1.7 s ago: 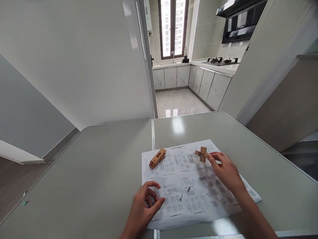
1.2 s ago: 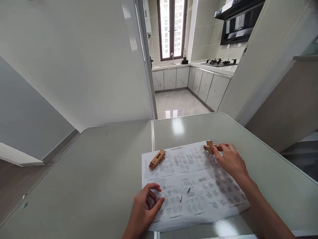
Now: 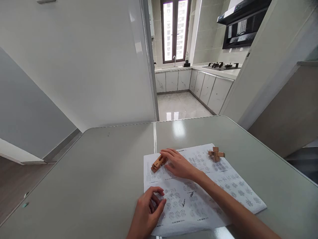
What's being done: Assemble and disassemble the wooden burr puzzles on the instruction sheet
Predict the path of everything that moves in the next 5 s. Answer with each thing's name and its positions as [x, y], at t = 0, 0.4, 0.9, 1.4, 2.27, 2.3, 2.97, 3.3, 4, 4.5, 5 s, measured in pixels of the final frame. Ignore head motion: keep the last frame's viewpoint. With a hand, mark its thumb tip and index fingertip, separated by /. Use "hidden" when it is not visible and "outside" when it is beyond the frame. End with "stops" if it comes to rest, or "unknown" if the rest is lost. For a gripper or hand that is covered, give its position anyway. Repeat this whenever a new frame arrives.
notched brown wooden puzzle slat: [158, 164] [158, 165] [161, 171] [164, 171] [165, 168] [166, 169] [163, 158] stops
slotted brown wooden puzzle slat: [160, 161] [159, 163] [161, 169] [167, 168] [175, 153] [175, 153] [171, 154] stops
left hand: [166, 199]/[164, 195] [166, 200]/[164, 196] [166, 199]/[164, 196] [159, 165]/[159, 165] [163, 168]/[162, 170] [163, 168]/[162, 170] [159, 161]/[162, 164] [159, 162]/[163, 166] [161, 163]/[163, 167] [161, 163]/[163, 168] [162, 164]/[164, 171]
right hand: [168, 164]/[159, 154] [162, 165]/[158, 164] [166, 171]/[161, 169] [167, 170]/[165, 169] [176, 152]/[174, 157] [176, 152]/[174, 157] [175, 155]/[169, 159] [172, 161]/[170, 148] [170, 164]/[171, 147] [172, 162]/[172, 148] [173, 161]/[169, 149]

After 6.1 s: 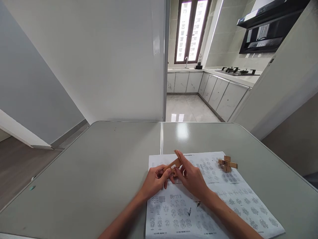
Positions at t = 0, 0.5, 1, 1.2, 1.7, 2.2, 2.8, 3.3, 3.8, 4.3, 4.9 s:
notched brown wooden puzzle slat: [174, 164] [175, 164] [175, 164] [175, 164] [175, 164] [175, 164] [162, 154] [162, 154] [162, 153] stops
slotted brown wooden puzzle slat: [179, 157] [175, 162] [174, 162] [174, 162] [175, 161] [175, 161] [163, 154] [163, 154] [162, 154] stops
slotted brown wooden puzzle slat: [173, 174] [173, 174] [173, 174] [173, 174] [173, 174] [173, 174] [173, 174] [169, 177] [181, 163] [185, 156] [181, 161]
left hand: [171, 169]/[175, 175] [172, 170]/[175, 178] [172, 170]/[175, 178] [173, 170]/[176, 177] [174, 171]/[177, 178] [174, 170]/[176, 178] [161, 158]/[163, 163] [159, 158]/[163, 162] [158, 157]/[162, 161] stops
right hand: [177, 168]/[177, 151] [177, 171]/[172, 157] [179, 170]/[172, 156] [179, 170]/[173, 156] [179, 169]/[173, 155] [179, 170]/[172, 157] [176, 170]/[175, 155] [170, 182]/[172, 179] [179, 166]/[178, 168] [185, 157]/[182, 158] [180, 161]/[179, 163]

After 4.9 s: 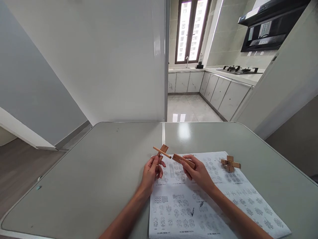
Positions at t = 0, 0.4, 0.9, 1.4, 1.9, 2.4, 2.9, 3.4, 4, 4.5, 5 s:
notched brown wooden puzzle slat: [162, 152] [163, 153] [166, 155] [167, 158] [173, 162] [175, 163] [174, 166] [173, 167] [173, 161] [198, 145] [216, 149]
slotted brown wooden puzzle slat: [162, 153] [163, 153] [166, 155] [167, 157] [170, 161] [174, 164] [174, 168] [173, 170] [173, 161] [198, 145] [216, 149]
slotted brown wooden puzzle slat: [183, 161] [184, 161] [185, 161] [184, 162] [180, 163] [176, 165] [175, 169] [172, 171] [173, 161] [198, 145] [216, 149]
left hand: [159, 156]/[162, 160] [159, 157]/[163, 161] [162, 158]/[165, 163] [166, 162]/[169, 165] [173, 168]/[177, 169] [173, 170]/[177, 177] [175, 176]/[177, 187] [173, 177]/[175, 182] [163, 161]/[170, 176] [166, 163]/[171, 173] [167, 164]/[171, 172]
right hand: [182, 161]/[182, 163] [185, 158]/[181, 161] [184, 160]/[181, 162] [185, 158]/[180, 160] [184, 161]/[176, 160] [181, 166]/[175, 162] [180, 167]/[176, 172] [180, 169]/[175, 175] [178, 168]/[176, 174] [197, 150]/[195, 154] [209, 147]/[209, 150]

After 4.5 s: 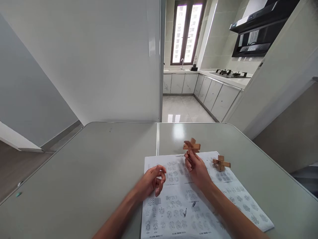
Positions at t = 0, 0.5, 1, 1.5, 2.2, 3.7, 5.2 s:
light wooden burr puzzle: [221, 163] [221, 163] [221, 163] [221, 163] [221, 163] [221, 163] [175, 165]
notched brown wooden puzzle slat: [192, 147] [209, 149] stops
slotted brown wooden puzzle slat: [192, 147] [209, 149] [209, 150] [209, 150] [209, 150] hidden hidden
slotted brown wooden puzzle slat: [192, 147] [209, 149] [209, 150] [209, 150] [209, 150] hidden hidden
left hand: [160, 165]/[165, 174] [161, 166]/[164, 174] [163, 167]/[165, 174] [167, 172]/[167, 176] [168, 174]/[167, 177] [168, 174]/[167, 177] [161, 168]/[165, 165]
right hand: [190, 151]/[189, 155] [202, 148]/[203, 151] [199, 147]/[201, 150] [176, 161]/[177, 165] [174, 165]/[175, 169] [197, 147]/[196, 163] [170, 170]/[173, 183]

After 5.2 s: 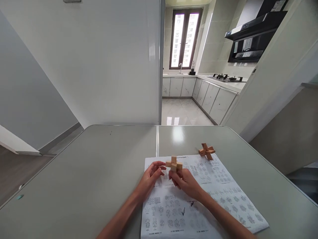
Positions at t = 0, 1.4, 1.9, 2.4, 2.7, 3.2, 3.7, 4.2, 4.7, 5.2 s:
light wooden burr puzzle: [174, 165] [166, 168] [166, 170] [168, 174] [169, 175] [168, 174] [168, 174] [169, 176] [170, 173] [167, 172]
left hand: [160, 169]/[164, 166] [170, 179]/[163, 159] [166, 175]/[164, 160] [171, 190]/[166, 164] [172, 192]/[166, 165] [172, 190]/[166, 165] [173, 190]/[165, 164] [174, 194]/[168, 165] [172, 187]/[168, 161] [172, 180]/[169, 165]
right hand: [170, 171]/[173, 184] [168, 173]/[170, 181] [168, 177]/[170, 182] [168, 180]/[166, 181] [169, 179]/[170, 185] [168, 183]/[171, 185] [169, 185]/[169, 187] [169, 187]/[169, 184] [169, 180]/[168, 180] [172, 180]/[172, 169]

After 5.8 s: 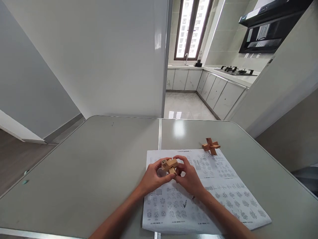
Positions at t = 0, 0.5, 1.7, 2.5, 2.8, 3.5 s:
light wooden burr puzzle: [169, 165] [171, 166] [160, 163] [166, 160] [167, 161] [167, 163]
left hand: [174, 175]/[173, 160] [169, 165]/[174, 159] [157, 154]/[163, 158] [168, 165]/[167, 155] [168, 166]/[167, 154] [166, 167]/[165, 156]
right hand: [173, 175]/[174, 161] [169, 173]/[171, 163] [167, 179]/[167, 167] [173, 164]/[173, 168] [173, 165]/[173, 168] [169, 172]/[176, 174]

